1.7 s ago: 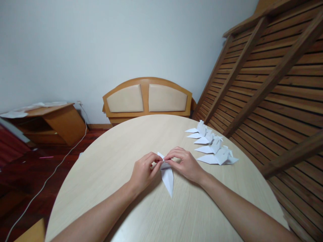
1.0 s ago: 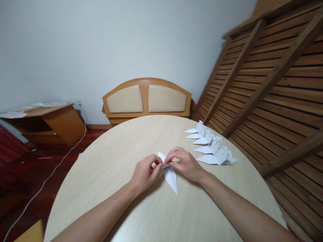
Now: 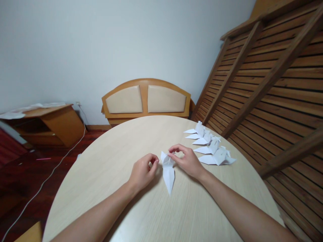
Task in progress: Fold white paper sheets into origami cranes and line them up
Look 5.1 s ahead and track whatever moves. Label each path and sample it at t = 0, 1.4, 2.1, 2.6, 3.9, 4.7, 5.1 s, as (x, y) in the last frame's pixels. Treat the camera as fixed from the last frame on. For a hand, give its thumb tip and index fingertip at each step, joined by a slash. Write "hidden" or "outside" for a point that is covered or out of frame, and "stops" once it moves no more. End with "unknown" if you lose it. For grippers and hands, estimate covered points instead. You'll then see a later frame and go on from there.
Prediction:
white origami paper: (168, 171) (223, 184) (220, 169) (224, 169) (219, 168) (161, 161) (159, 153)
left hand: (157, 160)/(158, 163) (155, 164)/(158, 160) (155, 165)/(158, 161) (159, 169)/(158, 156) (158, 168)/(158, 156) (164, 166)/(165, 154) (158, 156)/(157, 160)
right hand: (169, 154)/(168, 152) (228, 172)/(225, 163) (223, 157)/(229, 147) (162, 164)/(166, 151) (220, 150)/(226, 145) (161, 150)/(162, 137) (157, 168)/(157, 162)

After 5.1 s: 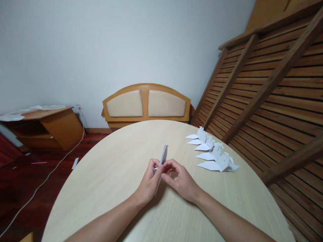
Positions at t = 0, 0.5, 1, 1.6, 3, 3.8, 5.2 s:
white origami paper: (163, 159) (161, 164) (164, 163) (165, 170) (165, 185) (166, 174) (168, 165)
left hand: (163, 163)/(161, 167) (163, 166)/(166, 168) (163, 168)/(164, 171) (169, 173)/(169, 166) (170, 178)/(171, 183) (164, 165)/(169, 174) (165, 167)/(165, 168)
right hand: (162, 175)/(161, 170) (163, 170)/(165, 169) (164, 170)/(165, 170) (166, 165)/(165, 163) (177, 161)/(176, 150) (166, 166)/(167, 166) (167, 172)/(171, 160)

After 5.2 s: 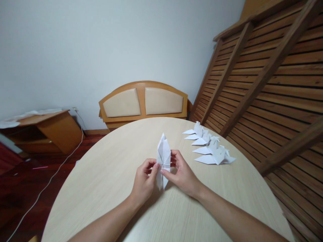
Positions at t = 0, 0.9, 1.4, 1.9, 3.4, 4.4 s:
left hand: (160, 163)/(160, 165) (163, 166)/(162, 170) (164, 167)/(163, 171) (161, 164)/(156, 160) (160, 162)/(161, 161) (159, 161)/(159, 159)
right hand: (161, 168)/(165, 156) (170, 156)/(169, 157) (164, 164)/(167, 164) (168, 158)/(170, 159) (171, 159)/(164, 162) (166, 162)/(166, 162)

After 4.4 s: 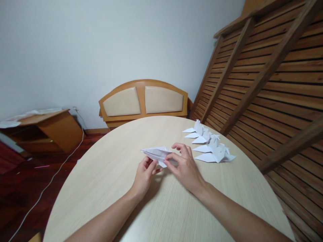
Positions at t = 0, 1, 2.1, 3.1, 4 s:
white origami paper: (159, 155) (165, 154) (166, 158) (160, 162) (160, 154)
left hand: (159, 159)/(159, 157) (153, 155)/(153, 158) (163, 165)/(157, 153) (155, 155)/(154, 150) (159, 159)/(158, 158)
right hand: (166, 160)/(166, 160) (174, 152)/(173, 156) (177, 145)/(174, 147) (172, 158)/(169, 155) (165, 161)/(167, 161)

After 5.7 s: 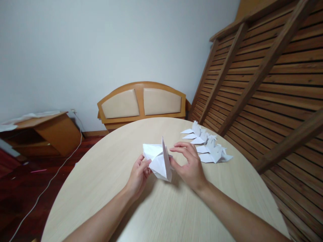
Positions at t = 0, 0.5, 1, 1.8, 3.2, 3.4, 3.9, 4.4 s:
white origami paper: (160, 161) (159, 165) (162, 152) (162, 154) (158, 168) (161, 172) (163, 171) (158, 167)
left hand: (154, 158)/(153, 153) (153, 158)/(149, 155) (163, 170)/(156, 154) (156, 173)/(164, 170) (150, 160)/(146, 156) (154, 161)/(148, 155) (154, 164)/(150, 158) (151, 162)/(145, 160)
right hand: (171, 156)/(170, 152) (164, 173)/(159, 168) (168, 163)/(161, 154) (172, 160)/(164, 155) (163, 169)/(159, 159) (165, 164)/(160, 162) (170, 159)/(163, 161) (167, 166)/(159, 160)

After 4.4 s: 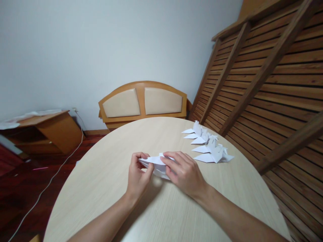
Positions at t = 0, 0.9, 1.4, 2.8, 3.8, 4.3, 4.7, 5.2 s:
white origami paper: (158, 165) (159, 155) (161, 160) (132, 156) stops
white origami paper: (216, 155) (216, 155) (216, 155) (209, 157) (152, 153) (154, 167) (161, 170) (163, 162)
left hand: (152, 161)/(146, 158) (143, 154)/(146, 152) (145, 150)/(141, 148) (138, 156)/(137, 146) (156, 158)/(155, 164) (153, 158)/(153, 164) (161, 164)/(162, 167) (159, 164)/(161, 167)
right hand: (168, 165)/(160, 159) (178, 153)/(177, 149) (183, 141)/(182, 149) (215, 149)/(214, 143) (157, 160)/(156, 153) (155, 167)/(153, 165) (160, 156)/(165, 149) (166, 149)/(166, 151)

